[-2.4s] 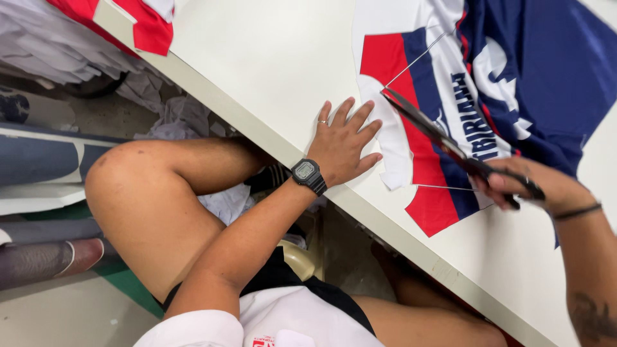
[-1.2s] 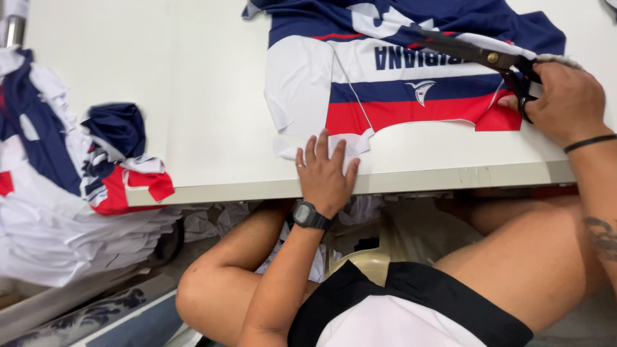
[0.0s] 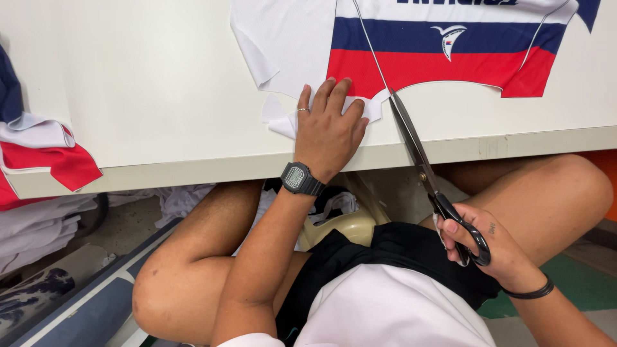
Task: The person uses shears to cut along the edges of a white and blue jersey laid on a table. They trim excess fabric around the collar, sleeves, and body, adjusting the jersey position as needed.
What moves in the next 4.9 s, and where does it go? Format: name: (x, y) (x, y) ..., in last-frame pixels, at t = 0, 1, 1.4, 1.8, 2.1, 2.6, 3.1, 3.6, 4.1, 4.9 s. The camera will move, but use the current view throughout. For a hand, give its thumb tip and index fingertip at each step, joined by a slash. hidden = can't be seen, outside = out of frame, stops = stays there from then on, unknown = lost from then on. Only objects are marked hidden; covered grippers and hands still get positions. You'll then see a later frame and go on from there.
black tailor's shears: (424, 176) (424, 172) (427, 171) (518, 82) outside (529, 94) (442, 140) (427, 131) (417, 129) (422, 113)
navy, white and red jersey: (434, 24) (434, 24) (434, 24) (434, 24) outside outside stops
white fabric scrap: (323, 116) (323, 116) (323, 116) (323, 116) (323, 116) (323, 116) (288, 108) (282, 116) (291, 113) (286, 113)
left hand: (363, 121)/(358, 105) (362, 119)/(358, 104) (363, 118)/(358, 102) (342, 82)/(327, 59) outside outside (306, 124)/(298, 102) (307, 108)/(303, 103) stops
right hand: (444, 219)/(440, 229) (442, 212)/(448, 230) (448, 213)/(455, 229) (525, 142)/(556, 123) (517, 56)/(558, 34) (523, 162)/(547, 127) (503, 184)/(495, 168) (492, 161)/(486, 160) (484, 153)/(476, 165) (492, 137)/(480, 138)

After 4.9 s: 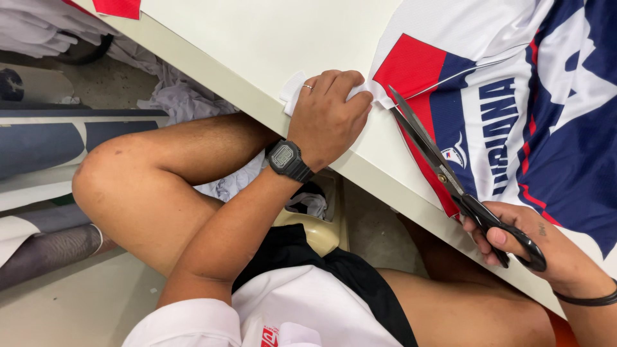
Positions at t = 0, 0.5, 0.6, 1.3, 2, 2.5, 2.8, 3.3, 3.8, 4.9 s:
black tailor's shears: (443, 177) (435, 181) (434, 182) (431, 184) (433, 183) (439, 177) (446, 174) (445, 170) (439, 170) (436, 164)
left hand: (366, 106)/(367, 97) (364, 112)/(368, 83) (364, 112)/(368, 84) (362, 113)/(365, 83) (362, 114)/(363, 83) (361, 113)/(363, 82) (361, 113)/(363, 82) (377, 110)/(364, 75) stops
right hand: (488, 233)/(470, 227) (461, 238)/(460, 235) (461, 240)/(459, 237) (448, 238)/(454, 242) (447, 236)/(461, 246) (451, 231)/(470, 238) (458, 228)/(484, 236) (472, 226)/(490, 237) (461, 216)/(479, 229) (458, 215)/(474, 223)

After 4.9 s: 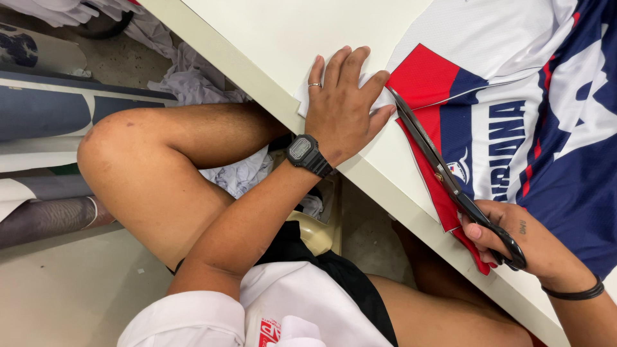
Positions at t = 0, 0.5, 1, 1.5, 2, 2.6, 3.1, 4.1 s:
black tailor's shears: (443, 173) (440, 171) (444, 168) (456, 163) (458, 157) (457, 149) (457, 144) (513, 210)
white fabric scrap: (361, 93) (360, 92) (359, 91) (359, 92) (359, 93) (357, 93) (357, 91) (45, 180)
left hand: (390, 110)/(385, 74) (390, 109)/(384, 75) (388, 110)/(384, 75) (388, 112)/(384, 76) (389, 113)/(384, 76) (388, 114)/(384, 77) (387, 112)/(383, 75) (57, 168)/(23, 143)
right hand: (459, 225)/(471, 234) (456, 219)/(467, 231) (459, 216)/(477, 228) (471, 208)/(495, 217) (486, 203)/(496, 208) (485, 192)/(499, 198) (484, 188)/(499, 192) (506, 254)/(530, 250)

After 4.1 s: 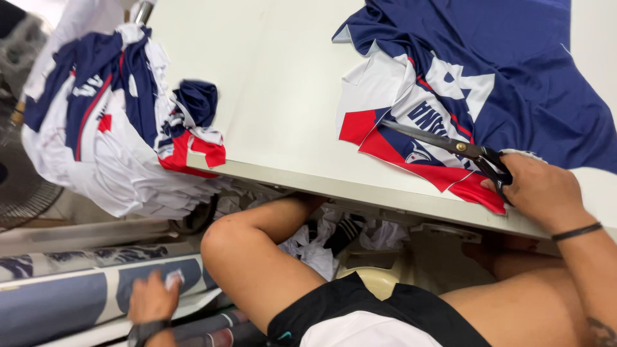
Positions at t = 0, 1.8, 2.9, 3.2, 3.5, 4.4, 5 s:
black tailor's shears: (462, 147) hidden (390, 172) (386, 170) (385, 174) stops
navy, white and red jersey: (463, 96) (441, 57) (416, 75) stops
left hand: (177, 268)/(162, 262) (320, 93)/(321, 76) (323, 147)/(314, 120) (325, 147)/(316, 119) (333, 144)/(334, 136) (336, 138)/(336, 138) (337, 137)/(337, 136)
right hand: (487, 179)/(505, 165) (511, 129)/(531, 120) (409, 196)/(418, 207) (406, 192)/(415, 205) (411, 188)/(414, 208) (406, 194)/(412, 212) (401, 193)/(417, 212)

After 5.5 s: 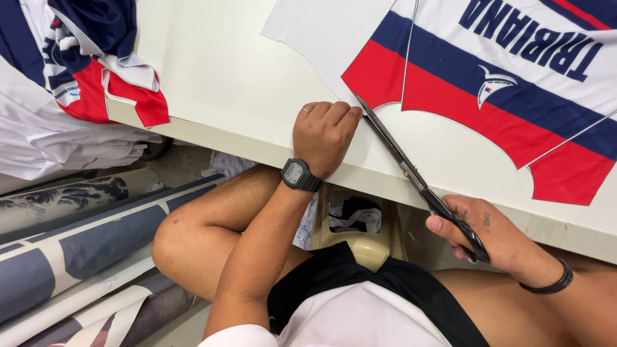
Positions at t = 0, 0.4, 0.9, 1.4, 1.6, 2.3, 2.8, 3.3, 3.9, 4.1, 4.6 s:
black tailor's shears: (408, 171) (409, 171) (408, 166) (407, 167) (405, 168) (404, 171) (392, 155) (388, 152) (393, 151) (393, 150) (518, 102)
left hand: (356, 112)/(356, 110) (354, 112)/(357, 109) (354, 112)/(356, 110) (354, 111)/(355, 110) (353, 111)/(354, 110) (356, 110)/(355, 111) (352, 114)/(350, 113) (351, 113)/(348, 115) (351, 113)/(348, 116) (350, 111)/(345, 113) (316, 70)/(313, 51)
right hand: (422, 216)/(453, 236) (428, 214)/(446, 233) (429, 203)/(453, 228) (424, 204)/(452, 229) (419, 207)/(445, 230) (419, 209)/(439, 231) (409, 190)/(427, 214) (405, 186)/(425, 213) (406, 186)/(428, 209) (407, 186)/(426, 206) (500, 169)/(538, 150)

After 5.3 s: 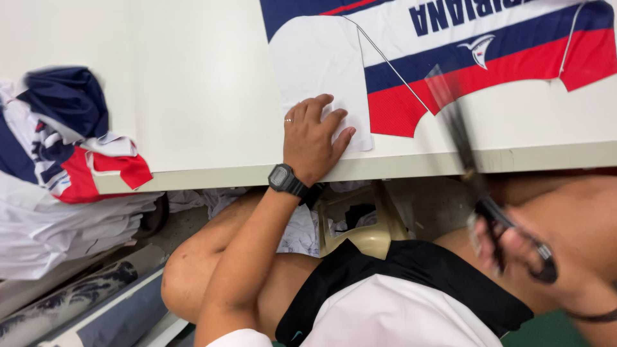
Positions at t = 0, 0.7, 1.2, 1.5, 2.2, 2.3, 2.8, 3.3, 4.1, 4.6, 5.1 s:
black tailor's shears: (469, 174) (395, 220) (374, 192) (371, 182) (370, 178) (370, 179) (371, 180) (369, 179) (366, 152) stops
left hand: (351, 129)/(342, 113) (344, 142)/(347, 118) (343, 135)/(339, 129) (342, 134)/(337, 131) (344, 132)/(338, 129) (344, 132)/(338, 129) (343, 130)/(336, 129) stops
right hand: (512, 236)/(485, 233) (411, 268)/(404, 278) (373, 238)/(373, 247) (371, 229)/(368, 239) (368, 221)/(368, 234) (369, 221)/(369, 236) (371, 221)/(369, 237) (367, 218)/(371, 241) (370, 190)/(366, 208) (369, 184)/(367, 202) (366, 184)/(374, 209)

